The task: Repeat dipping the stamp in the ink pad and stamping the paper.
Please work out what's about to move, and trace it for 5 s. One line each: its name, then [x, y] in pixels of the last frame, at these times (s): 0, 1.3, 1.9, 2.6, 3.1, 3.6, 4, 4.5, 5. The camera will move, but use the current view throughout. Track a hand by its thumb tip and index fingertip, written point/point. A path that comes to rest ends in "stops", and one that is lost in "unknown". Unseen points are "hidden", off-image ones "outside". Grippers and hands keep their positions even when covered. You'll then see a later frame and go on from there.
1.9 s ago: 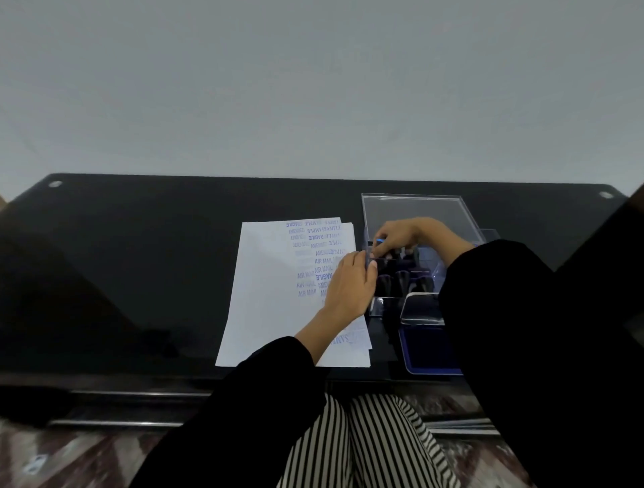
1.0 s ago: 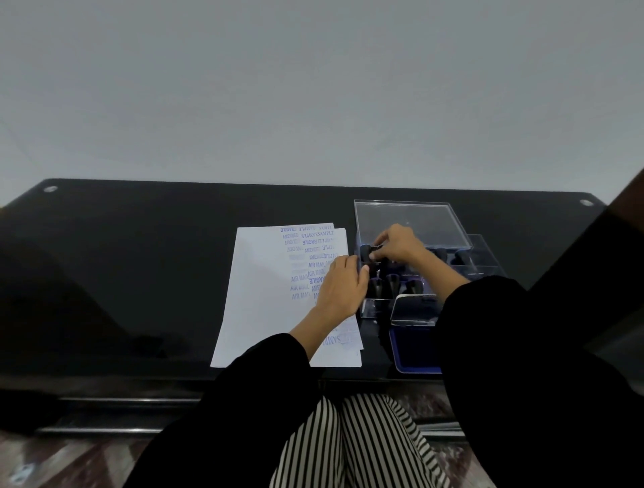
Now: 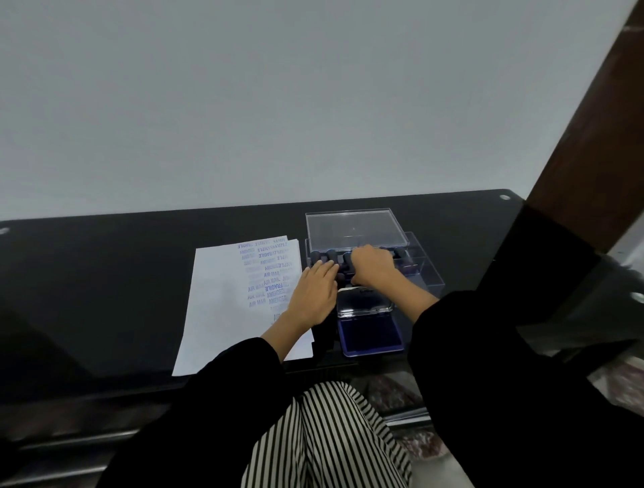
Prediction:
purple-topped rubber stamp: hidden [363, 270] [371, 319] [360, 317] [360, 320] [358, 313] [359, 312] [363, 322] [357, 312]
left hand: [334, 277]/[336, 260] [318, 298]/[323, 277] [330, 346]/[326, 318] [333, 337]/[334, 313] [334, 338]/[334, 314] [335, 342]/[333, 318] [335, 341]/[332, 321] [336, 339]/[334, 313] [337, 342]/[332, 318]
right hand: [355, 272]/[359, 261] [357, 273]/[358, 250] [361, 322]/[370, 305] [353, 306]/[359, 299] [354, 306]/[362, 319] [355, 309]/[362, 317] [354, 305]/[361, 315] [358, 315]/[364, 323] [354, 309]/[360, 316]

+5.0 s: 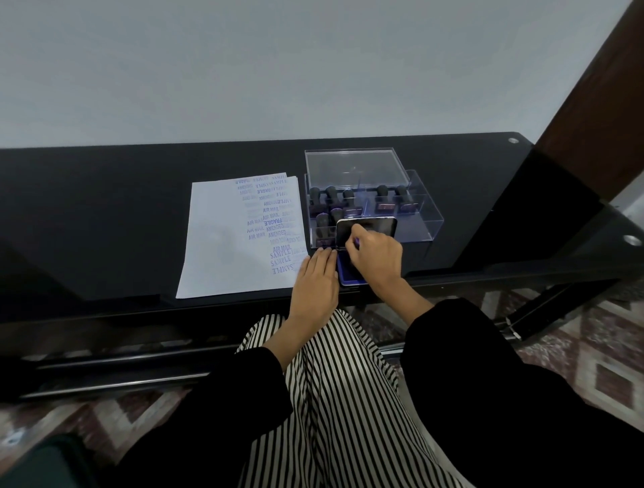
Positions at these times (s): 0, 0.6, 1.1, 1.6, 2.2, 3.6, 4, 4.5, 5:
purple-topped rubber stamp: [356, 246] [359, 250] [358, 246] [343, 231] [256, 222] [251, 229] [250, 229] [251, 225] [312, 203]
left hand: [335, 271]/[331, 251] [334, 269]/[333, 247] [336, 270]/[332, 249] [307, 246]/[313, 227] [225, 234]/[222, 212] [228, 239]/[222, 219] [228, 240]/[222, 220] [229, 240]/[223, 220] [272, 237]/[281, 220]
right hand: [353, 243]/[359, 248] [355, 248]/[362, 253] [353, 247]/[359, 251] [337, 222]/[343, 234] [249, 199]/[259, 211] [248, 210]/[255, 219] [249, 211]/[252, 221] [251, 205]/[255, 217] [309, 183]/[312, 200]

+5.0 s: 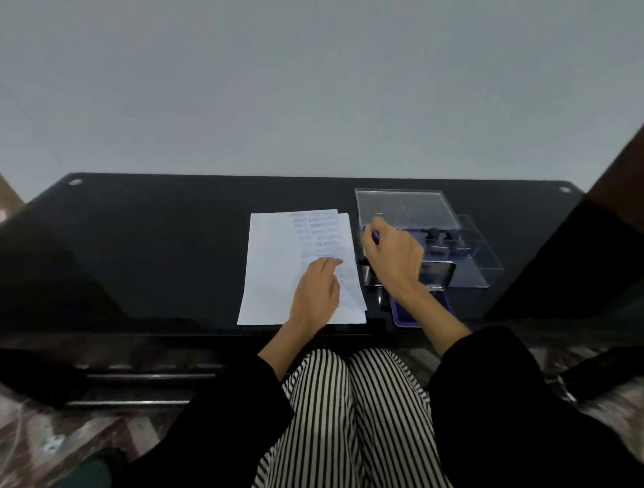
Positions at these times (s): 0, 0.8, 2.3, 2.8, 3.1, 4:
purple-topped rubber stamp: [375, 244] [422, 232] hidden hidden [404, 218] [428, 290]
left hand: [332, 273]/[340, 257] [385, 246]/[381, 225] [384, 248]/[380, 229] [384, 245]/[380, 228] [376, 236]/[378, 223] [383, 305]/[390, 282]
right hand: [374, 224]/[376, 241] [408, 232]/[415, 232] [387, 245]/[406, 242] [385, 250]/[399, 247] [399, 215]/[409, 207] [414, 296]/[425, 283]

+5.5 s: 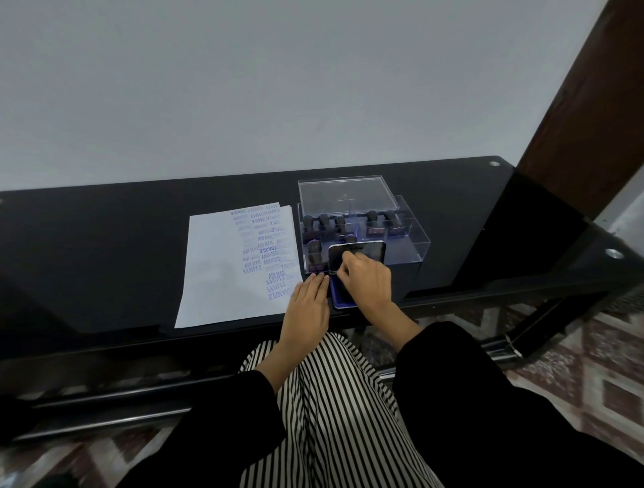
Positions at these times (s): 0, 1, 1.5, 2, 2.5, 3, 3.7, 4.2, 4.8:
purple-topped rubber stamp: [347, 272] [349, 279] [348, 273] [349, 276] [336, 264] [258, 254] [248, 265] stops
left hand: [326, 297]/[325, 273] [326, 295]/[325, 269] [327, 295]/[327, 269] [327, 299]/[324, 282] [306, 280]/[313, 260] [233, 270]/[229, 251] [230, 275]/[221, 256] stops
right hand: [346, 272]/[351, 276] [350, 283]/[353, 286] [346, 279]/[351, 280] [348, 283]/[352, 283] [332, 256]/[339, 265] [254, 234]/[264, 245] [248, 247]/[254, 257] [251, 268]/[248, 263] [251, 267]/[248, 263]

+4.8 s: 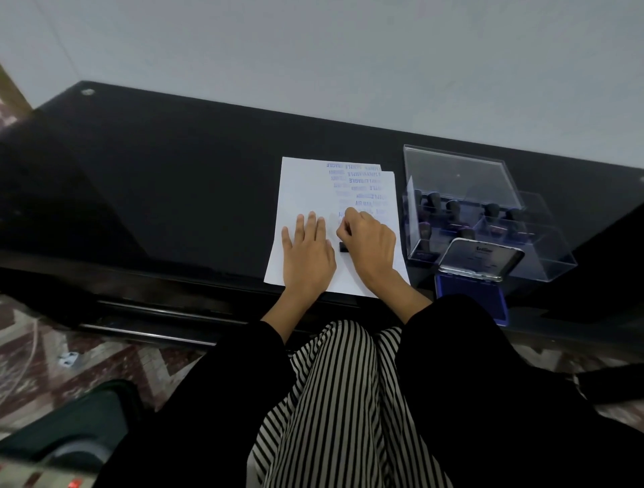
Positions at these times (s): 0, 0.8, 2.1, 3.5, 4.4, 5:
purple-topped rubber stamp: [347, 235] [347, 234] [457, 211] hidden [476, 202] [508, 280]
left hand: [325, 238]/[317, 213] [325, 238]/[317, 212] [326, 238]/[318, 212] [412, 235]/[420, 201] [420, 229]/[428, 200] [441, 303]/[440, 266]
right hand: [346, 234]/[353, 231] [346, 239]/[352, 239] [450, 199]/[469, 210] [441, 213]/[442, 210] [464, 196]/[482, 191] [491, 279]/[512, 271]

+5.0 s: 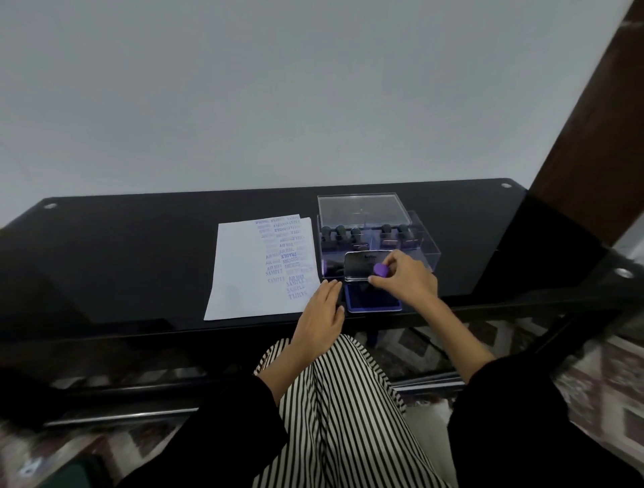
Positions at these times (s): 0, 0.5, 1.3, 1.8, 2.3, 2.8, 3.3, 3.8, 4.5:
purple-topped rubber stamp: [381, 273] [374, 284] [368, 281] [368, 283] [369, 286] [368, 280] [369, 283] [369, 281] [290, 258]
left hand: [342, 302]/[338, 276] [361, 313]/[344, 281] [360, 314]/[344, 282] [361, 314]/[344, 282] [361, 313]/[343, 282] [361, 314]/[344, 283] [362, 315]/[343, 283] [361, 319]/[343, 282] [252, 265]/[248, 245]
right hand: [368, 275]/[384, 266] [365, 287]/[371, 281] [367, 277]/[372, 280] [367, 277]/[372, 280] [365, 287]/[371, 290] [364, 275]/[368, 279] [367, 279]/[371, 284] [365, 277]/[370, 280] [285, 247]/[290, 254]

